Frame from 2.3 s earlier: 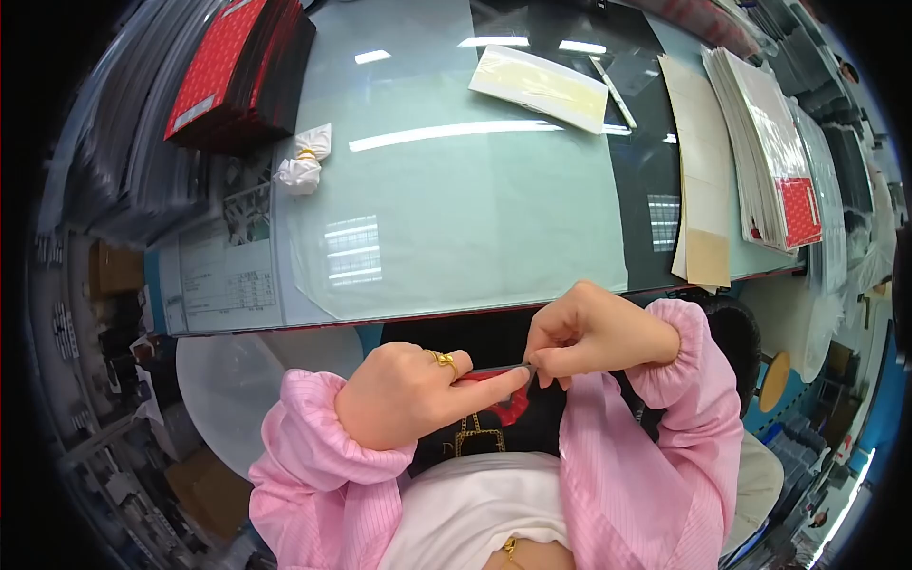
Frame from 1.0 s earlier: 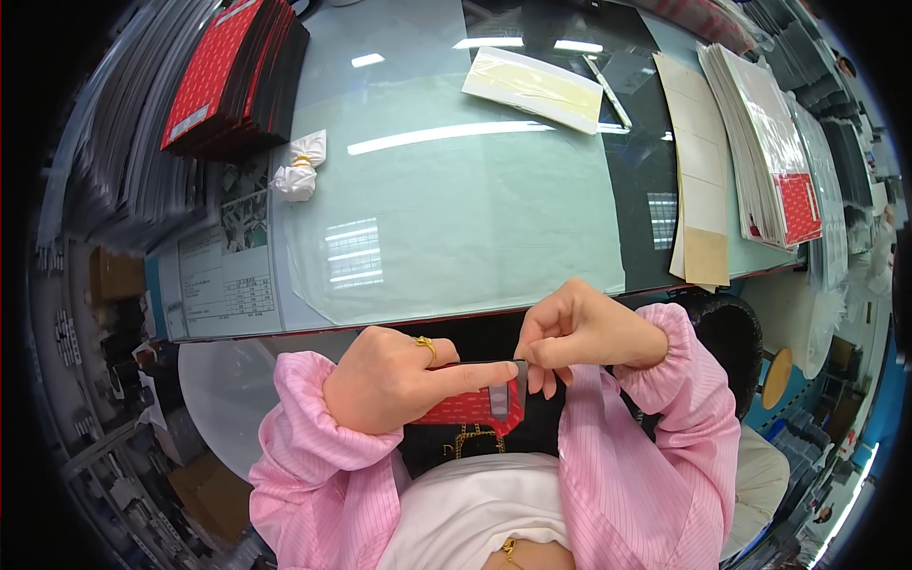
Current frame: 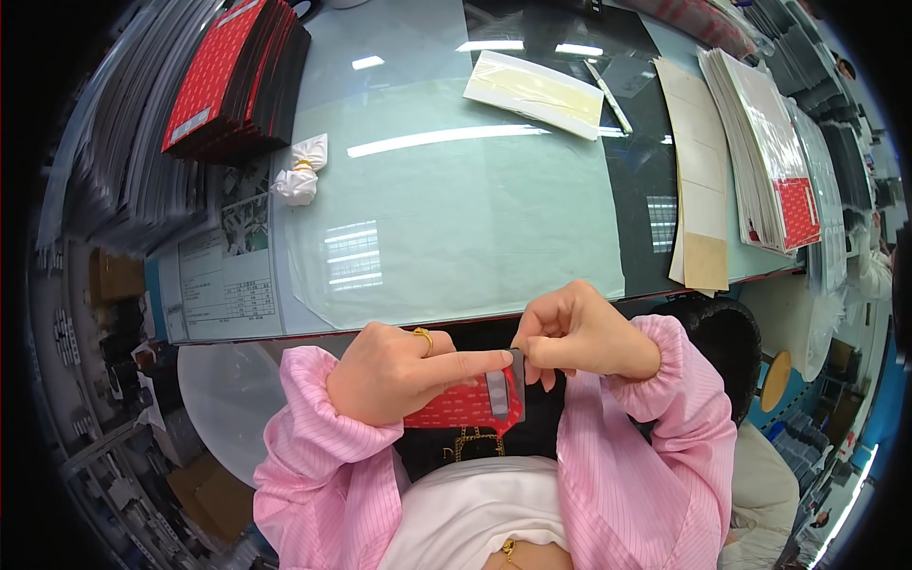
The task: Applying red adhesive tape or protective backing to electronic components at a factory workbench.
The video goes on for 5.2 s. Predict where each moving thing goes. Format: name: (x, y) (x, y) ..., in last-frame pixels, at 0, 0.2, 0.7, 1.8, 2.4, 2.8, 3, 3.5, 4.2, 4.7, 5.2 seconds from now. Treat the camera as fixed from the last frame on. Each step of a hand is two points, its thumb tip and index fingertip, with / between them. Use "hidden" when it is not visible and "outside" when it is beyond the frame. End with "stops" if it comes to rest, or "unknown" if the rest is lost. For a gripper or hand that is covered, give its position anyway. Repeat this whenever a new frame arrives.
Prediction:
left hand: (452, 372)/(503, 356) (452, 367)/(502, 353) (454, 367)/(496, 348) (453, 360)/(494, 334) (457, 361)/(498, 333) (456, 355)/(493, 324) (454, 352)/(495, 323) (452, 355)/(498, 324) (456, 352)/(497, 322) (463, 355)/(497, 323) (476, 365)/(507, 335)
right hand: (528, 356)/(522, 363) (525, 349)/(523, 357) (520, 336)/(518, 353) (519, 327)/(513, 340) (518, 334)/(513, 341) (518, 319)/(516, 333) (518, 318)/(515, 332) (517, 325)/(517, 333) (519, 318)/(519, 330) (559, 311)/(558, 327) (648, 346)/(652, 330)

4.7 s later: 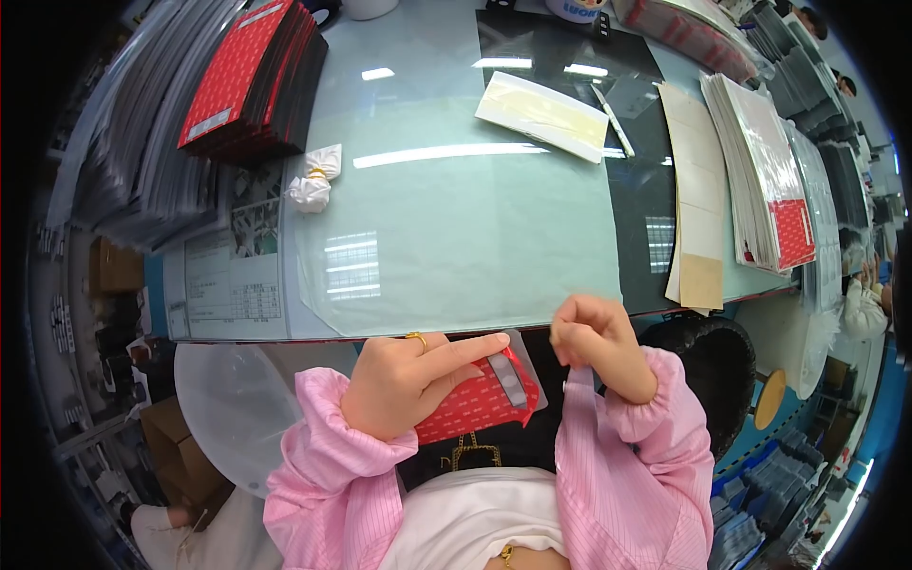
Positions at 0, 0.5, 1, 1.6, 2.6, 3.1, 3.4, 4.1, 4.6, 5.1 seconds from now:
gray panel with red adhesive backing: (470, 396) (475, 406) (497, 416) (499, 409) (497, 418) (498, 413) (498, 419) (494, 418) stops
left hand: (466, 365)/(502, 335) (479, 375)/(510, 347) (495, 389)/(539, 367) (492, 380)/(534, 356) (500, 393)/(536, 366) (493, 386)/(537, 360) (493, 391)/(533, 364) (493, 391)/(529, 364) (492, 389)/(529, 366) (486, 391)/(529, 370)
right hand: (560, 326)/(558, 341) (644, 362)/(648, 347) (565, 371)/(559, 361) (561, 357)/(560, 355) (571, 372)/(559, 364) (565, 368)/(563, 360) (563, 361)/(563, 357) (551, 358)/(543, 365) (560, 338)/(546, 346) (539, 347)/(541, 367)

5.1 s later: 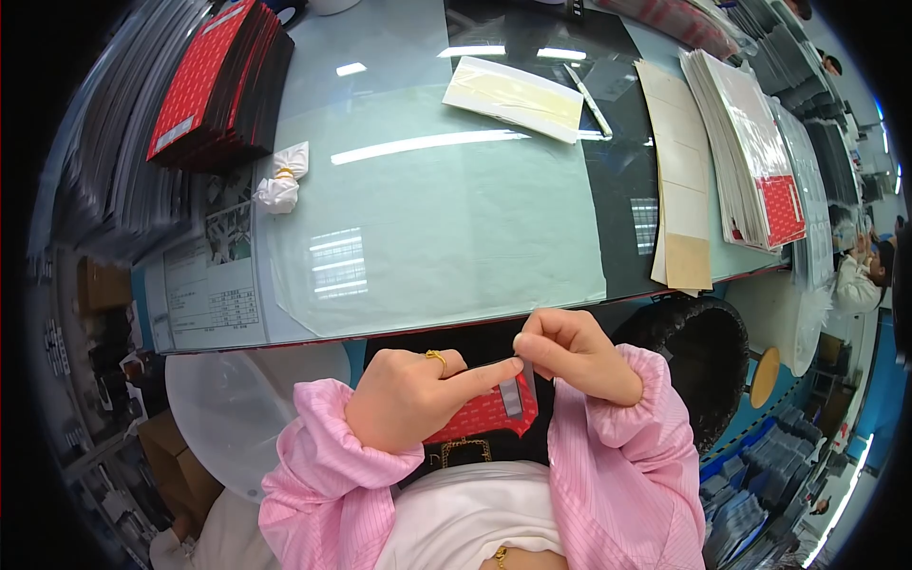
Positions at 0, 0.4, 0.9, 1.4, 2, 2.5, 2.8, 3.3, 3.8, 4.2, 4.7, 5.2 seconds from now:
gray panel with red adhesive backing: (473, 410) (471, 409) (477, 408) (478, 406) (478, 409) (475, 408) (462, 406) (452, 411) (441, 386) (456, 324) (501, 350) (502, 348)
left hand: (467, 386)/(509, 363) (460, 393)/(509, 362) (464, 400)/(517, 368) (462, 392)/(505, 366) (468, 396)/(506, 371) (462, 392)/(505, 369) (455, 383)/(499, 356) (458, 381)/(496, 358) (434, 363)/(462, 327) (439, 294)/(403, 231) (405, 301)/(418, 284) (385, 266)/(387, 276)
right hand: (519, 338)/(523, 359) (530, 345)/(529, 359) (533, 364)/(533, 367) (526, 355)/(528, 362) (532, 365)/(528, 367) (528, 364)/(527, 364) (528, 343)/(525, 346) (535, 317)/(528, 318) (531, 312)/(512, 328) (506, 349)/(512, 260) (537, 308)/(523, 297) (516, 299)/(513, 289)

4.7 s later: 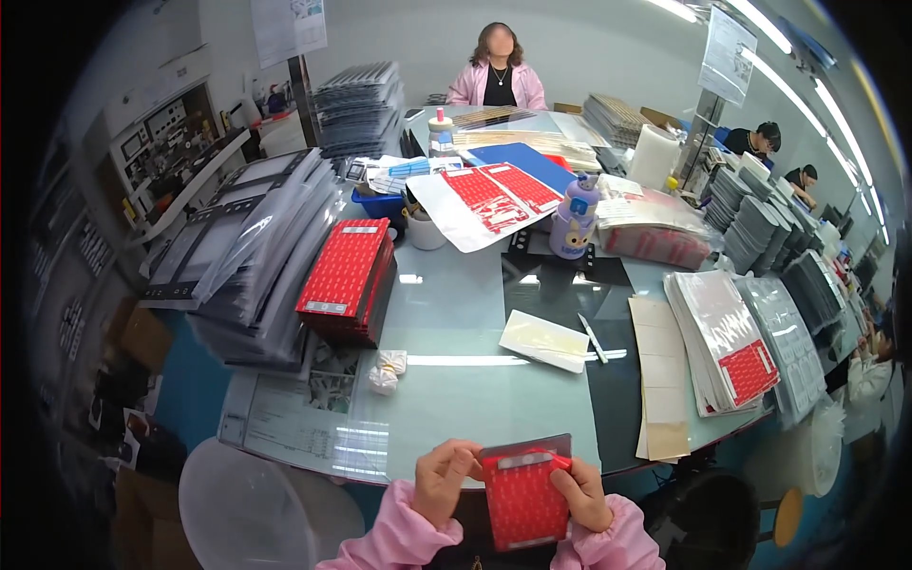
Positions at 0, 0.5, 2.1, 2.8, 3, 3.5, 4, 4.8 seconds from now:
gray panel with red adhesive backing: (527, 493) (528, 495) (539, 481) (518, 497) (506, 513) (487, 514) (483, 508) (500, 518)
left hand: (473, 453)/(480, 447) (456, 437)/(454, 445) (456, 437)/(463, 417) (486, 502)/(498, 448) (468, 497)/(526, 488) (441, 487)/(511, 482) (439, 467)/(500, 470) (489, 499)/(537, 494)
right hand: (553, 470)/(544, 465) (540, 462)/(538, 460) (555, 458)/(546, 459) (550, 487)/(537, 463) (530, 490)/(516, 474) (522, 479)/(528, 471) (510, 486)/(514, 478) (534, 450)/(524, 450)

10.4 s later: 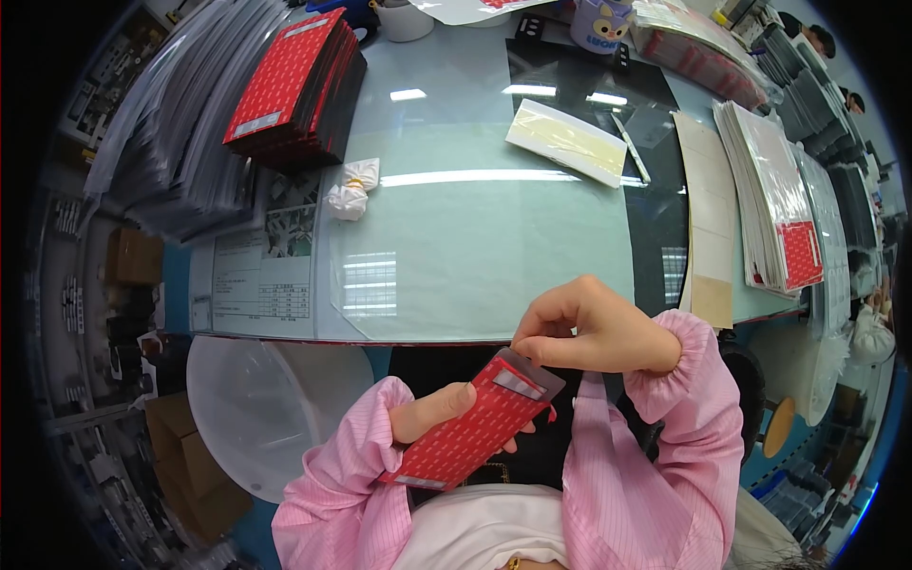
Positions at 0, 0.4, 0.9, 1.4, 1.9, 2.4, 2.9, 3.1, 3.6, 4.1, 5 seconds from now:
left hand: (469, 382)/(529, 403) (472, 384)/(528, 407) (471, 383)/(529, 407) (469, 383)/(533, 405) (473, 383)/(532, 408) (469, 376)/(530, 402) (470, 378)/(530, 402) (466, 378)/(528, 396) (467, 361)/(542, 402) (488, 381)/(543, 409) (521, 396)/(538, 411)
right hand: (527, 351)/(526, 353) (527, 353)/(526, 355) (523, 355)/(524, 356) (526, 351)/(521, 356) (525, 357)/(525, 359) (524, 345)/(522, 353) (525, 353)/(520, 355) (533, 341)/(529, 342) (642, 371)/(644, 371) (582, 331)/(572, 325) (558, 368)/(557, 361)

